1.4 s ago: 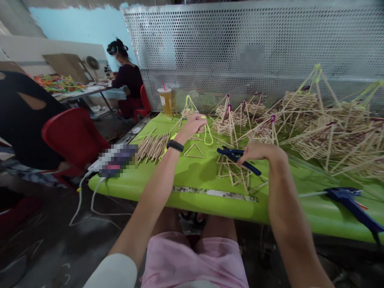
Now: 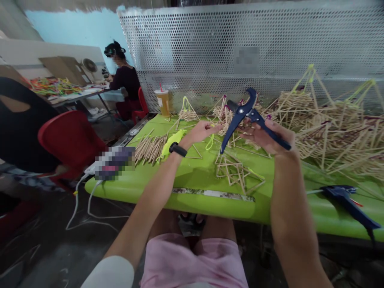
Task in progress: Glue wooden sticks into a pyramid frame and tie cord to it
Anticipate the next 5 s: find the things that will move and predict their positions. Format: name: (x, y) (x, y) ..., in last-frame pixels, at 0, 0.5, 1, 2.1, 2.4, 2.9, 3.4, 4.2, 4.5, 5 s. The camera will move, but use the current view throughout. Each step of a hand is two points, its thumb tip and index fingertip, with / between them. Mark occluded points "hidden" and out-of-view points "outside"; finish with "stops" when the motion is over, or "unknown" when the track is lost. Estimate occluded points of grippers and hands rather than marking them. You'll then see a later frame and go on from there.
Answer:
dark blue pipe cutter: (246, 112) (233, 107) (229, 112) (214, 129) (208, 133) (200, 139) (199, 141) (217, 127) (216, 125) (207, 131)
length of neon yellow cord: (211, 140) (215, 143) (215, 147) (197, 129) (196, 127) (189, 120) (188, 119) (196, 112) (195, 111) (187, 115)
left hand: (225, 127)/(206, 132) (215, 118)/(209, 133) (215, 122)/(213, 137) (198, 118)/(190, 124) (197, 114)/(185, 119) (191, 112)/(178, 116) (188, 107)/(176, 115) (186, 98)/(175, 111) (185, 101)/(172, 113) (180, 97)/(169, 110)
right hand: (263, 121)/(256, 129) (238, 116)/(234, 121) (225, 120)/(224, 123) (206, 140)/(212, 139) (202, 149)/(207, 145) (196, 157)/(199, 150) (193, 159)/(197, 152) (203, 138)/(209, 136) (204, 139)/(208, 135) (197, 148)/(202, 142)

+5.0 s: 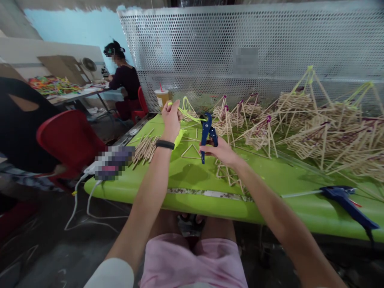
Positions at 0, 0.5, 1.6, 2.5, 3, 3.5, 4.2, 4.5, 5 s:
dark blue pipe cutter: (208, 131) (203, 136) (223, 122) (206, 134) (205, 135) (200, 137) (199, 140) (202, 137) (208, 133)
length of neon yellow cord: (188, 115) (181, 114) (203, 109) (197, 119) (190, 120) (186, 118) (190, 116) stops
left hand: (181, 97)/(169, 110) (174, 92)/(168, 106) (193, 99)/(181, 115) (198, 100)/(186, 117) (187, 94)/(178, 112) (182, 90)/(174, 109) (192, 95)/(181, 111) (189, 94)/(180, 112) (189, 92)/(180, 111)
right hand: (198, 149)/(203, 142) (194, 153)/(199, 144) (207, 135)/(213, 131) (196, 148)/(200, 144) (199, 149)/(199, 144) (196, 154)/(197, 146) (195, 156)/(195, 151) (198, 151)/(197, 146) (200, 146)/(201, 142)

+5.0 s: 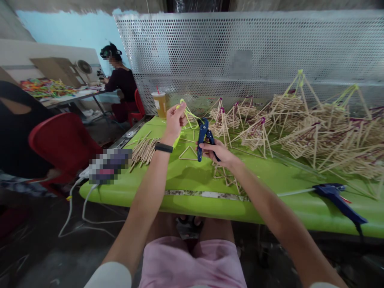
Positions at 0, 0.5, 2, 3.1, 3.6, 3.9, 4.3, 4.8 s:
dark blue pipe cutter: (204, 134) (195, 141) (203, 135) (214, 128) (216, 127) stops
length of neon yellow cord: (189, 117) (188, 119) (190, 117) (195, 114) stops
left hand: (185, 94)/(177, 113) (191, 100)/(178, 115) (191, 107)/(177, 117) (187, 102)/(173, 117) (184, 101)/(171, 117) (185, 105)/(170, 117) (178, 111)/(171, 120) (174, 114)/(174, 121)
right hand: (197, 148)/(198, 143) (191, 157)/(191, 152) (195, 149)/(197, 144) (204, 137)/(206, 136) (205, 135)/(209, 134) stops

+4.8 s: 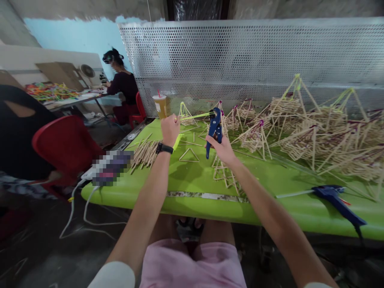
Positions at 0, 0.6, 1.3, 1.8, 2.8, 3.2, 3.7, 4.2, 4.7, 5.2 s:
dark blue pipe cutter: (215, 127) (217, 124) (224, 122) (223, 123) (226, 123) (228, 122) (221, 123) (220, 123) (234, 119) (262, 116)
length of neon yellow cord: (194, 117) (199, 118) (207, 116) (205, 117) (206, 118) (207, 120) (206, 118) (204, 118) (200, 126) (195, 136)
left hand: (174, 117)/(175, 124) (182, 123)/(184, 129) (191, 123)/(192, 130) (190, 122)/(190, 130) (190, 124)/(191, 132) (193, 126)/(192, 133) (193, 124)/(195, 132) (191, 123)/(193, 128) (203, 134)/(203, 137) (204, 118)/(190, 129)
right hand: (204, 136)/(208, 137) (207, 134)/(212, 134) (212, 130)/(217, 130) (211, 131)/(217, 131) (217, 136)/(226, 136) (220, 131)/(227, 142) (213, 132)/(220, 144) (212, 134)/(220, 146) (226, 126)/(229, 137) (242, 120)/(242, 128)

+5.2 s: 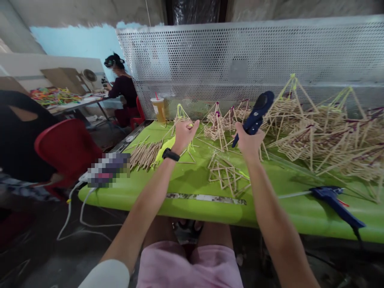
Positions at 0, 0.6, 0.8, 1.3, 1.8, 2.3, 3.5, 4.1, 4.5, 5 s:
dark blue pipe cutter: (256, 117) (224, 128) (214, 131) (212, 132) (216, 130) (209, 134) (230, 124) (219, 129) (212, 132) (238, 124)
length of neon yellow cord: (190, 138) (199, 139) (201, 138) (198, 134) (190, 133) (192, 134) (206, 131) (203, 127) (202, 127) (197, 125)
left hand: (199, 119)/(185, 130) (200, 123)/(189, 130) (202, 129)/(192, 133) (196, 126)/(187, 130) (189, 119)/(178, 124) (192, 123)/(183, 127) (203, 129)/(190, 135) (199, 122)/(200, 127) (205, 125)/(201, 129) (203, 126)/(206, 127)
right hand: (236, 121)/(237, 129) (205, 137)/(209, 136) (198, 144)/(203, 140) (200, 146)/(203, 145) (202, 144)/(203, 144) (198, 150)/(199, 146) (212, 138)/(214, 136) (205, 143)/(206, 140) (202, 148)/(203, 143) (223, 134)/(230, 139)

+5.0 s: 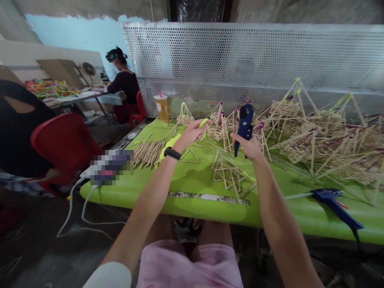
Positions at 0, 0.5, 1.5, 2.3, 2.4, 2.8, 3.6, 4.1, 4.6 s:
dark blue pipe cutter: (245, 126) (251, 126) (257, 139) (251, 131) (251, 130) (252, 126) (252, 163) (261, 166) (261, 166)
length of neon yellow cord: (204, 125) (219, 140) (228, 149) (225, 156) (226, 158) (224, 157) (199, 141) (201, 139) (204, 142)
left hand: (210, 126)/(213, 127) (235, 142)/(215, 146) (244, 155)/(221, 154) (233, 149)/(224, 154) (234, 150)/(224, 155) (235, 151)/(219, 154) (202, 120)/(191, 133) (201, 115)/(202, 133) (204, 123)/(201, 136)
right hand: (230, 135)/(236, 140) (235, 125)/(235, 131) (256, 127)/(252, 139) (239, 125)/(240, 135) (238, 127)/(240, 137) (238, 125)/(241, 132) (249, 165)/(261, 166) (203, 147)/(202, 134) (198, 135)/(202, 139)

